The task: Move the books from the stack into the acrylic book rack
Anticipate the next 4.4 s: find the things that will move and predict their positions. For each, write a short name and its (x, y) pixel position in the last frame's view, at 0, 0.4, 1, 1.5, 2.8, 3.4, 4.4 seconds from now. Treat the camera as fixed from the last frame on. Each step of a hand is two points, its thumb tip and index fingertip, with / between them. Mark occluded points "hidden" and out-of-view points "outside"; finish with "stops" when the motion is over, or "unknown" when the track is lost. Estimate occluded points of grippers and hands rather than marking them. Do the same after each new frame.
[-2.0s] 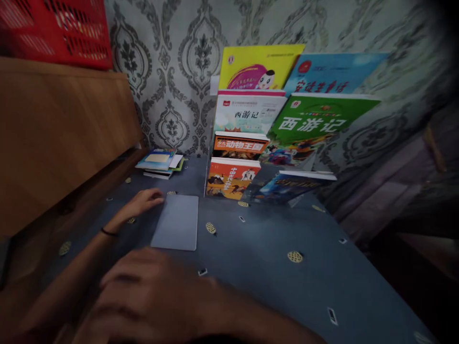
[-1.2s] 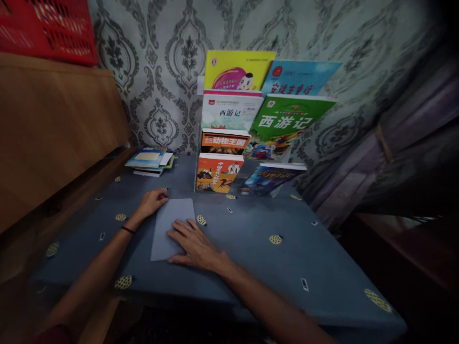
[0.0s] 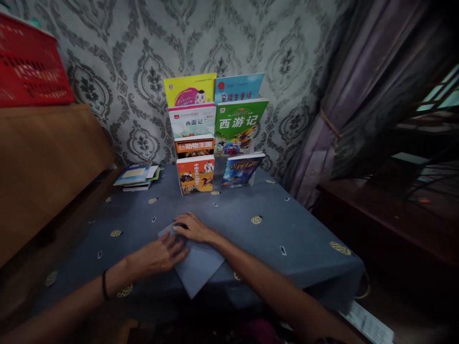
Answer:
grey notebook: (192, 256) (187, 208) (192, 223) stops
left hand: (172, 255)/(188, 251) (164, 214)/(166, 219) (174, 216)/(171, 215) (171, 213)/(173, 200) (194, 219)/(207, 218) (195, 244)/(214, 247) (169, 207)/(177, 203)
right hand: (172, 228)/(170, 228) (194, 190)/(183, 212) (200, 208)/(205, 211) (165, 222)/(167, 208) (200, 197)/(196, 193) (198, 199)/(194, 198) (175, 231)/(163, 232)

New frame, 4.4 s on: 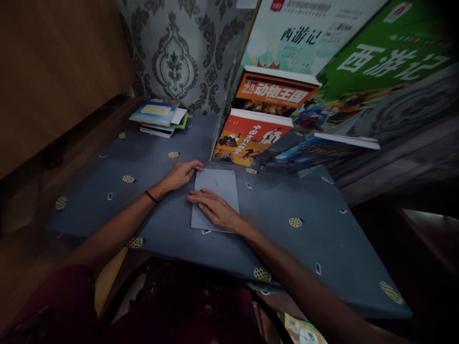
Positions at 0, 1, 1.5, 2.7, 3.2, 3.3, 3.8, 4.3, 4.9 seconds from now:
grey notebook: (215, 198) (215, 198) (215, 203) (215, 201) (220, 200) (228, 200) outside outside outside
left hand: (193, 170)/(204, 168) (198, 175)/(205, 171) (199, 178)/(205, 175) (205, 179)/(208, 178) (204, 163)/(207, 168) (209, 158)/(210, 160) unknown
right hand: (198, 205)/(183, 200) (216, 219)/(213, 200) (215, 183)/(223, 169) (228, 180)/(238, 169) (252, 184)/(230, 182) (273, 188)/(243, 183) unknown

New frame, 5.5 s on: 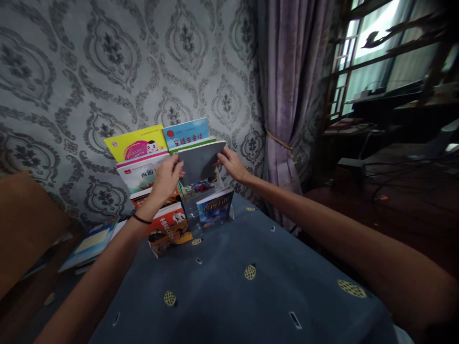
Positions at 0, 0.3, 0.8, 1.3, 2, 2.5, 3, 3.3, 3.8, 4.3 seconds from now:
grey notebook: (199, 163) (198, 162) (200, 166) (200, 168) (201, 172) (199, 173) (198, 173) (199, 174) (194, 173) (194, 173)
left hand: (183, 162)/(180, 167) (182, 161)/(179, 167) (184, 163)/(183, 168) (181, 161)/(184, 155) (181, 163)/(183, 162) (171, 156)/(175, 155) (151, 156)/(158, 153) (134, 178)/(141, 173) (101, 262)/(107, 257) (107, 275)/(111, 270)

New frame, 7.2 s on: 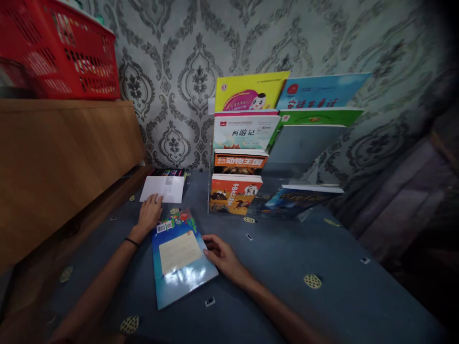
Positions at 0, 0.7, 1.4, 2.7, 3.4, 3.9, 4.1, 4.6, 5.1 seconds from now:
glossy blue book with cream panel: (181, 255) (181, 254) (181, 254) (182, 255) (214, 280) (214, 274) (214, 269) stops
thin white booklet: (163, 188) (164, 188) (162, 188) (166, 177) stops
left hand: (161, 207)/(164, 199) (161, 201)/(170, 188) (183, 197)/(171, 184) (187, 193)/(188, 193) (197, 246)/(201, 238) (196, 242)/(196, 237) (192, 241)/(195, 238) (186, 242)/(194, 237) (189, 247)/(195, 241)
right hand: (202, 250)/(198, 241) (204, 247)/(199, 244) (204, 247)/(199, 244) (202, 257)/(198, 248) (231, 246)/(224, 244) (221, 240)/(222, 238) (209, 248)/(205, 243) (187, 272)/(189, 246) (188, 270)/(191, 245)

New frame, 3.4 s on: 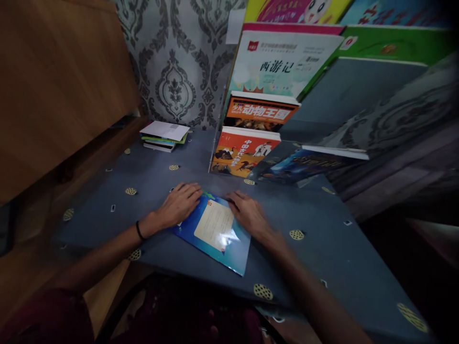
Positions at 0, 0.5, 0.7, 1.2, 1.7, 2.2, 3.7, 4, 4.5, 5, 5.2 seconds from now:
left hand: (198, 199)/(202, 193) (196, 196)/(197, 192) (192, 195)/(195, 193) (187, 196)/(194, 192) (189, 200)/(196, 195) (190, 199)/(195, 194) (190, 199)/(196, 193) (190, 199)/(197, 193) (191, 198)/(195, 193) (180, 191)/(188, 185) (181, 195)/(188, 190)
right hand: (231, 202)/(224, 199) (222, 196)/(222, 194) (209, 202)/(205, 198) (187, 220)/(189, 199) (188, 219)/(191, 199) (188, 221)/(194, 199) (212, 218)/(219, 200) (220, 216)/(227, 200) stops

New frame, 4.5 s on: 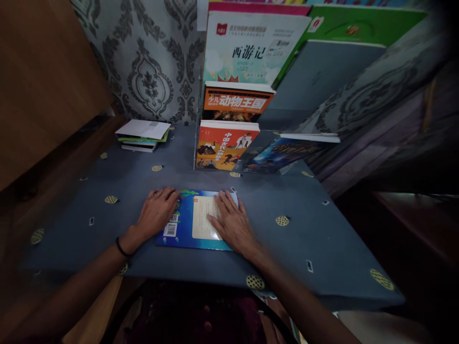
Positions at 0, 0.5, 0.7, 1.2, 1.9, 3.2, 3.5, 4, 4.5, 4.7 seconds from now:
glossy blue book with cream panel: (200, 219) (200, 219) (200, 219) (200, 219) (200, 219) (200, 219) (200, 219) (204, 215) (207, 209) (203, 210)
left hand: (176, 200)/(181, 193) (164, 194)/(172, 186) (165, 198)/(173, 191) (161, 197)/(172, 191) (164, 200)/(172, 191) (219, 219)/(224, 206) (242, 255)/(251, 237) (189, 241)/(218, 230) (193, 230)/(209, 221) (196, 218)/(199, 210)
right hand: (209, 215)/(212, 196) (208, 214)/(214, 197) (209, 214)/(214, 197) (187, 221)/(185, 205) (166, 253)/(154, 243) (237, 198)/(225, 190) (238, 198)/(225, 189) (233, 203)/(223, 192) (249, 195)/(228, 201) (265, 190)/(239, 193)

